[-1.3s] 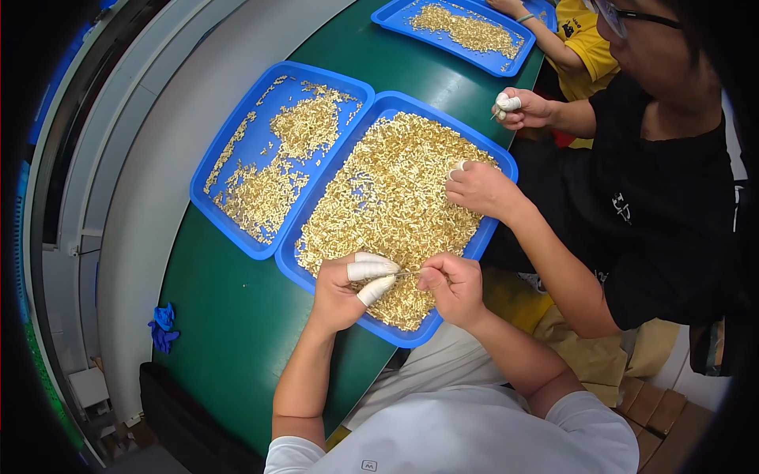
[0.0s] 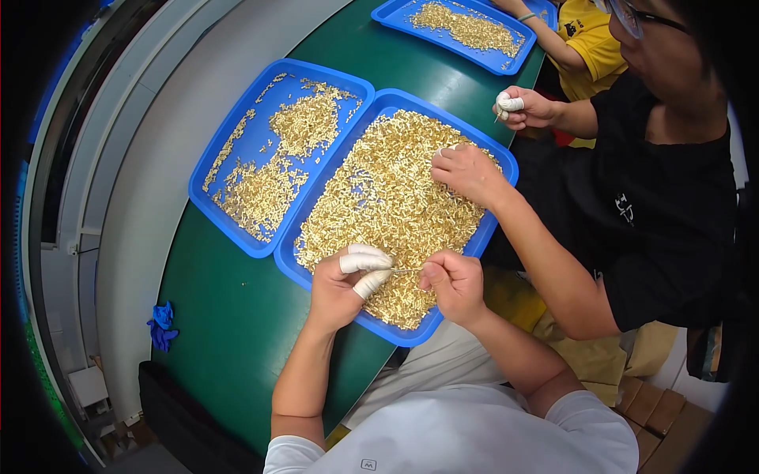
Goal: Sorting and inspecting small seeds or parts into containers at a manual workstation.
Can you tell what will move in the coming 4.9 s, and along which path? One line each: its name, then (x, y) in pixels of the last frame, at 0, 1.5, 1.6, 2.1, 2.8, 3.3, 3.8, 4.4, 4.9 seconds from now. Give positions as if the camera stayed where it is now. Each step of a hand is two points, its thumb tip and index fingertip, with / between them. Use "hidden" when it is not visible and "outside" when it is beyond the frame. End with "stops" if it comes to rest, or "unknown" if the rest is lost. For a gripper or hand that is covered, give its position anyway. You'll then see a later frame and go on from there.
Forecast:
handful of small brass tubes: (389, 269) (390, 278) (388, 273) (399, 270) (404, 274) (404, 272) (271, 216) hidden hidden
left hand: (384, 272)/(385, 264) (385, 278)/(385, 270) (384, 275)/(380, 265) (394, 274)/(391, 264) (401, 274)/(395, 267) (400, 274)/(392, 267) (289, 215)/(283, 202) (402, 282)/(402, 274) (338, 250)/(325, 226)

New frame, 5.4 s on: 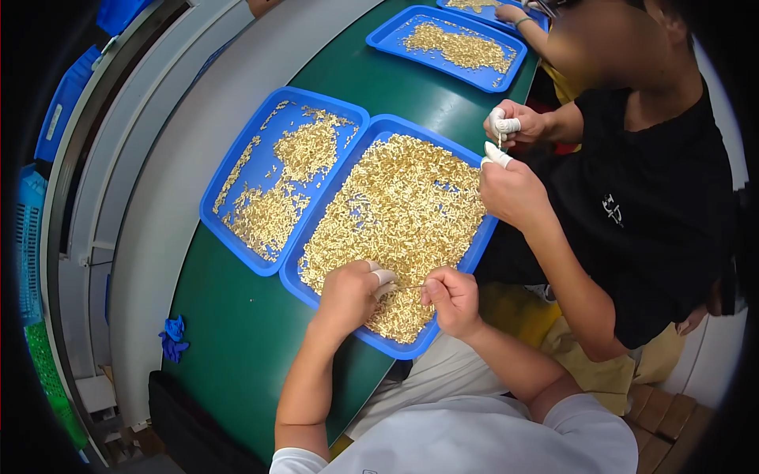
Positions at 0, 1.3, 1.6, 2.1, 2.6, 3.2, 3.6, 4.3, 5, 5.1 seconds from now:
thin metal needle: (414, 286) (405, 285) (405, 290) (404, 286) (407, 285) (407, 285) (400, 290) stops
handful of small brass tubes: (390, 284) (365, 293) (374, 297) (363, 294) (378, 298) (379, 291) (361, 294) (377, 296) (357, 297) (359, 297)
left hand: (385, 287)/(390, 277) (388, 291)/(387, 281) (398, 298)/(394, 286) (387, 289)/(383, 281) (403, 297)/(393, 274) (386, 292)/(386, 284) stops
right hand: (430, 277)/(427, 289) (417, 280)/(416, 289) (414, 283)/(412, 291) (418, 281)/(416, 291) (417, 281)/(415, 291) (424, 277)/(420, 290) (415, 283)/(415, 294) stops

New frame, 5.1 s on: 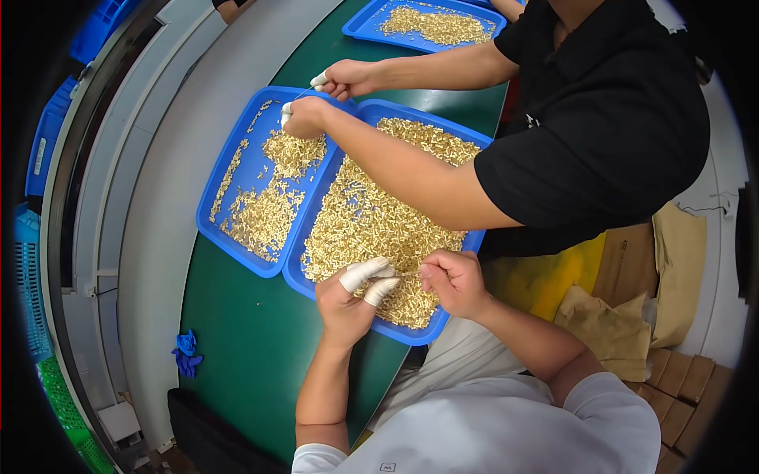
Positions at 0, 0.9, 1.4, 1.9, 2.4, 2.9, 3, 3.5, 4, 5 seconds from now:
thin metal needle: (408, 273) (411, 274) (411, 272) (414, 275) (411, 278) (414, 277) (415, 277) (414, 279) (411, 278) (399, 296)
handful of small brass tubes: (366, 286) (384, 282) (378, 286) (387, 290) (381, 292) (389, 288) (391, 289) (389, 294) (378, 292) (373, 311)
left hand: (392, 278)/(383, 258) (394, 273)/(392, 278) (392, 276)/(392, 271) (399, 280)/(399, 275) (395, 282)/(393, 277) (397, 279)/(397, 275) (400, 278)/(400, 273) (403, 284)/(399, 277) (392, 280)/(397, 279) (390, 301)/(380, 291)
right hand: (425, 263)/(423, 274) (423, 265)/(424, 275) (425, 261)/(425, 273) (425, 267)/(428, 277) (422, 268)/(427, 277) (423, 266)/(428, 277) (423, 267)/(429, 277) (422, 269)/(428, 277) (418, 274)/(422, 276) (406, 283)/(405, 282)

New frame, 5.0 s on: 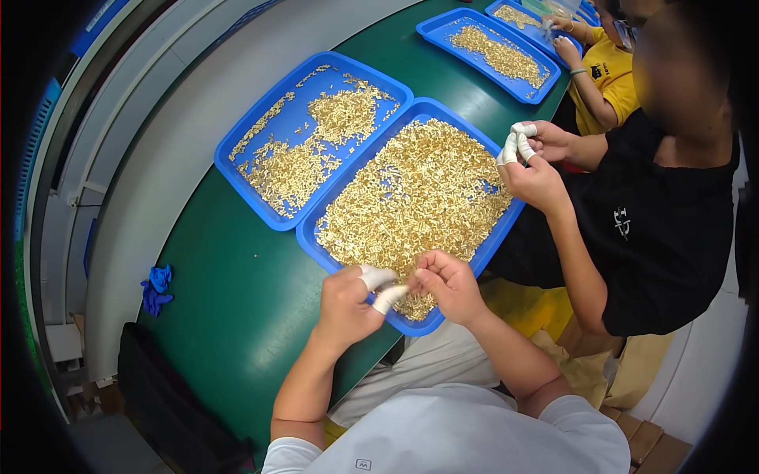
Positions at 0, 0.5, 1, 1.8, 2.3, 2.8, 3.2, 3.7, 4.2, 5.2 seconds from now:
handful of small brass tubes: (381, 290) (382, 290) (383, 293) (378, 297) (378, 300) (378, 304) (378, 306) (371, 299) (373, 297) (360, 291)
left hand: (399, 285)/(393, 272) (394, 286)/(393, 275) (397, 286)/(395, 280) (401, 292)/(399, 283) (398, 292)/(397, 285) (399, 296)/(399, 287) (401, 302)/(399, 292) (395, 293)/(393, 284) (397, 289)/(395, 281) (385, 283)/(385, 274)
right hand: (417, 273)/(416, 272) (414, 285)/(413, 283) (425, 274)/(421, 291) (424, 279)/(424, 286) (422, 281)/(422, 292) (419, 292)/(419, 301) (419, 292)/(417, 304) (419, 288)/(416, 299) (418, 284)/(415, 292) (424, 274)/(417, 289)

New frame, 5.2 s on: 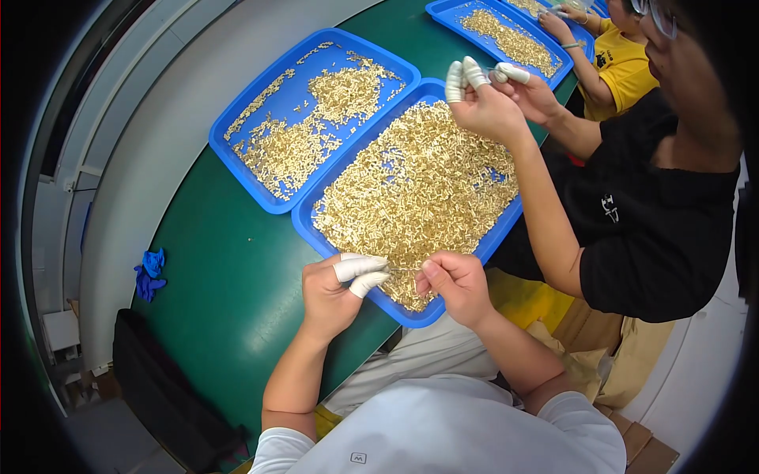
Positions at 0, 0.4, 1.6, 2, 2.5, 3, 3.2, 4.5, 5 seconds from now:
thin metal needle: (406, 269) (402, 273) (399, 266) (415, 256) (423, 263) (426, 257) (434, 256) (397, 282) (400, 281)
handful of small brass tubes: (357, 280) (362, 283) (366, 272) (267, 190) hidden hidden hidden hidden hidden
left hand: (384, 272)/(384, 263) (388, 276)/(388, 267) (391, 266)/(392, 257) (288, 180)/(285, 174) (400, 271)/(398, 262) (414, 271)/(405, 263) (424, 276)/(416, 268) (397, 288)/(394, 285) (395, 287)/(392, 285)
right hand: (425, 264)/(417, 279) (412, 269)/(405, 284) (410, 257)/(403, 280) (424, 250)/(420, 272) (432, 253)/(433, 273) (432, 250)/(434, 268) (436, 252)/(438, 270) (405, 280)/(404, 300) (406, 279)/(406, 301)

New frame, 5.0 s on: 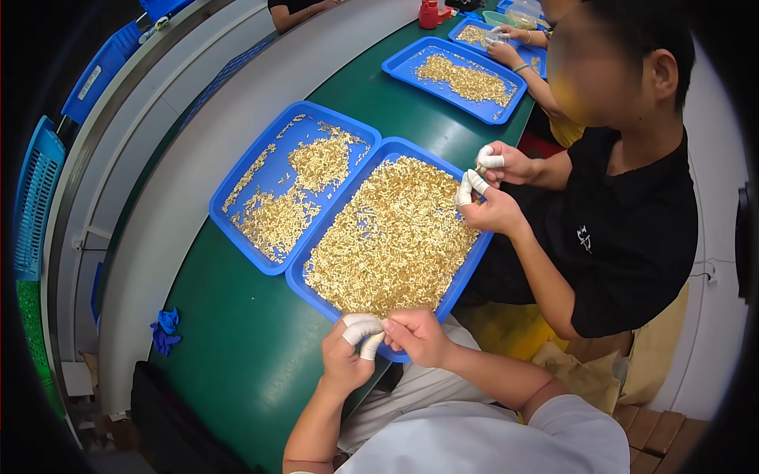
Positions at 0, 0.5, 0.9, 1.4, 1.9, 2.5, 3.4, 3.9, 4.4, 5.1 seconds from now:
thin metal needle: (383, 322) (381, 324) (383, 323) (383, 321) (386, 320) (385, 321) (391, 321) (401, 317) (407, 310) (403, 308)
left hand: (378, 328)/(375, 326) (374, 327)/(371, 325) (373, 327)/(368, 325) (380, 327)/(372, 323) (384, 328)/(376, 322) (384, 328)/(378, 325) (389, 330)/(385, 323) (397, 328)/(391, 321) stops
right hand: (387, 320)/(392, 339) (388, 318)/(392, 337) (390, 314)/(395, 334) (389, 312)/(396, 334) (390, 313)/(396, 337) (392, 313)/(395, 336) (394, 318)/(399, 334) (405, 314)/(408, 330) (410, 305)/(410, 324) (411, 307)/(412, 325)

